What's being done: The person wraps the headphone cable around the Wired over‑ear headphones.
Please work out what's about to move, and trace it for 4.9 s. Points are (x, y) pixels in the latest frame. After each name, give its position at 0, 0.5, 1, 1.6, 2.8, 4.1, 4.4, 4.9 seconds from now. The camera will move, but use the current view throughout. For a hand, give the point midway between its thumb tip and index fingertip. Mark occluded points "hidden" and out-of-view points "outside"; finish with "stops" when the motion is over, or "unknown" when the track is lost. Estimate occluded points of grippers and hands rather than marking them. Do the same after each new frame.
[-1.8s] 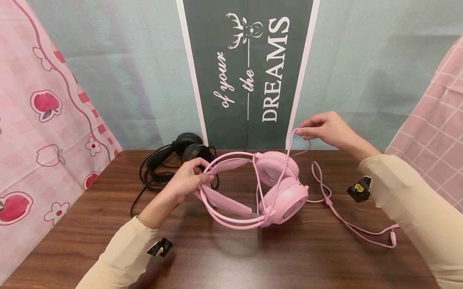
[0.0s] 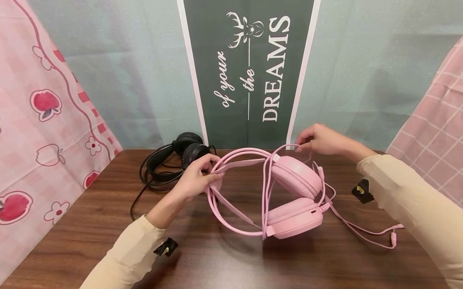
pink wired over-ear headphones: (268, 193) (263, 178) (260, 166) (256, 155) (244, 134) (219, 126) (222, 131) (224, 138)
left hand: (227, 171) (216, 166) (213, 165) (211, 161) (200, 151) (184, 149) (187, 149) (192, 153)
right hand: (303, 151) (316, 147) (314, 151) (310, 150) (312, 166) (308, 176) (300, 185) (296, 190)

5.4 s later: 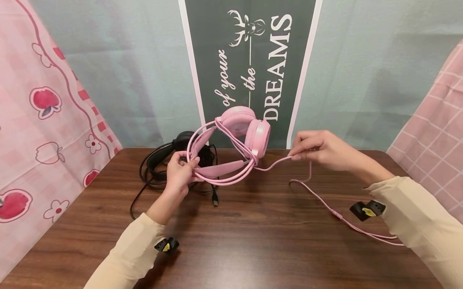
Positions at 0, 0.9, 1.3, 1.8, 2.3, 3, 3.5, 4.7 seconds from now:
pink wired over-ear headphones: (231, 145) (252, 164) (256, 169) (256, 176) (257, 179) (263, 190) (266, 192) (269, 197)
left hand: (198, 158) (217, 168) (218, 169) (218, 175) (218, 178) (222, 183) (224, 184) (227, 185)
right hand: (298, 160) (288, 152) (292, 154) (298, 160) (301, 149) (317, 142) (319, 140) (319, 136)

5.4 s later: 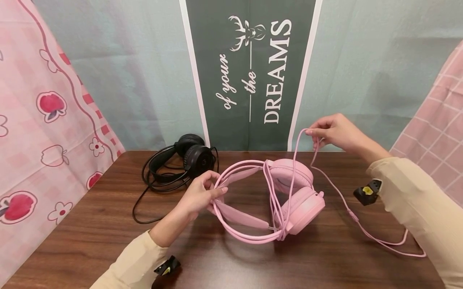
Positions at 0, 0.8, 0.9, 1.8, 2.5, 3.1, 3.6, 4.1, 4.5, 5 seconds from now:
pink wired over-ear headphones: (271, 199) (279, 208) (283, 208) (280, 194) (275, 191) (260, 173) (255, 169) (247, 159) (242, 155) (236, 151)
left hand: (230, 188) (237, 190) (239, 190) (234, 184) (229, 183) (214, 175) (211, 173) (205, 168) (200, 165) (196, 164)
right hand: (312, 135) (302, 141) (300, 142) (307, 150) (314, 157) (325, 160) (325, 161) (332, 167) (336, 171) (338, 171)

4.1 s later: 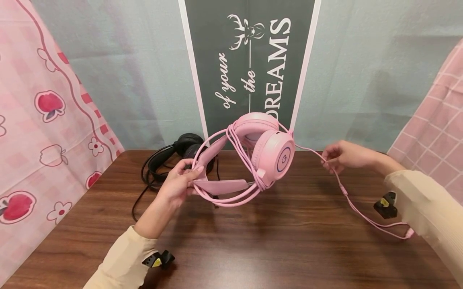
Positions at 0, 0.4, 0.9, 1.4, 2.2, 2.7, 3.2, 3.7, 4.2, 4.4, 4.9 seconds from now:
pink wired over-ear headphones: (247, 158) (241, 154) (235, 150) (230, 149) (227, 147) (229, 148) (234, 151) (238, 157) (240, 158) (241, 159) (246, 161)
left hand: (204, 167) (199, 165) (195, 163) (192, 164) (191, 165) (194, 163) (199, 164) (204, 167) (206, 168) (207, 168) (211, 169)
right hand: (331, 166) (335, 170) (337, 170) (332, 165) (324, 165) (308, 175) (298, 182) (294, 186) (288, 184) (288, 182) (287, 176)

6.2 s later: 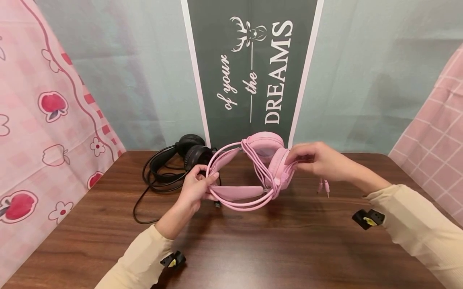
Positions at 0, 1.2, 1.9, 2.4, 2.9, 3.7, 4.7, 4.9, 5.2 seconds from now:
pink wired over-ear headphones: (252, 171) (259, 177) (262, 180) (265, 181) (273, 187) (280, 195) (272, 186) (267, 184) (263, 186)
left hand: (219, 174) (222, 178) (226, 180) (228, 180) (235, 183) (241, 188) (235, 183) (231, 182) (229, 184)
right hand: (296, 167) (310, 147) (304, 143) (295, 142) (295, 145) (292, 153) (298, 143) (303, 145) (311, 156)

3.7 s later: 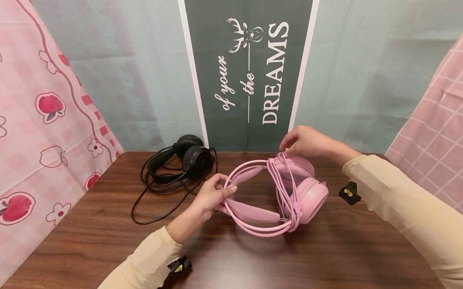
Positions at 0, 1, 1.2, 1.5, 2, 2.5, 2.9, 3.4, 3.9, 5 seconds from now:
pink wired over-ear headphones: (277, 194) (269, 185) (264, 183) (261, 186) (262, 188) (262, 190) (261, 191) (261, 191) (261, 190) (264, 184)
left hand: (239, 187) (232, 183) (229, 182) (227, 184) (229, 186) (230, 189) stops
right hand: (289, 153) (294, 143) (299, 144) (308, 155) (307, 173) (303, 177) (301, 176) (301, 177) (299, 178) (303, 177)

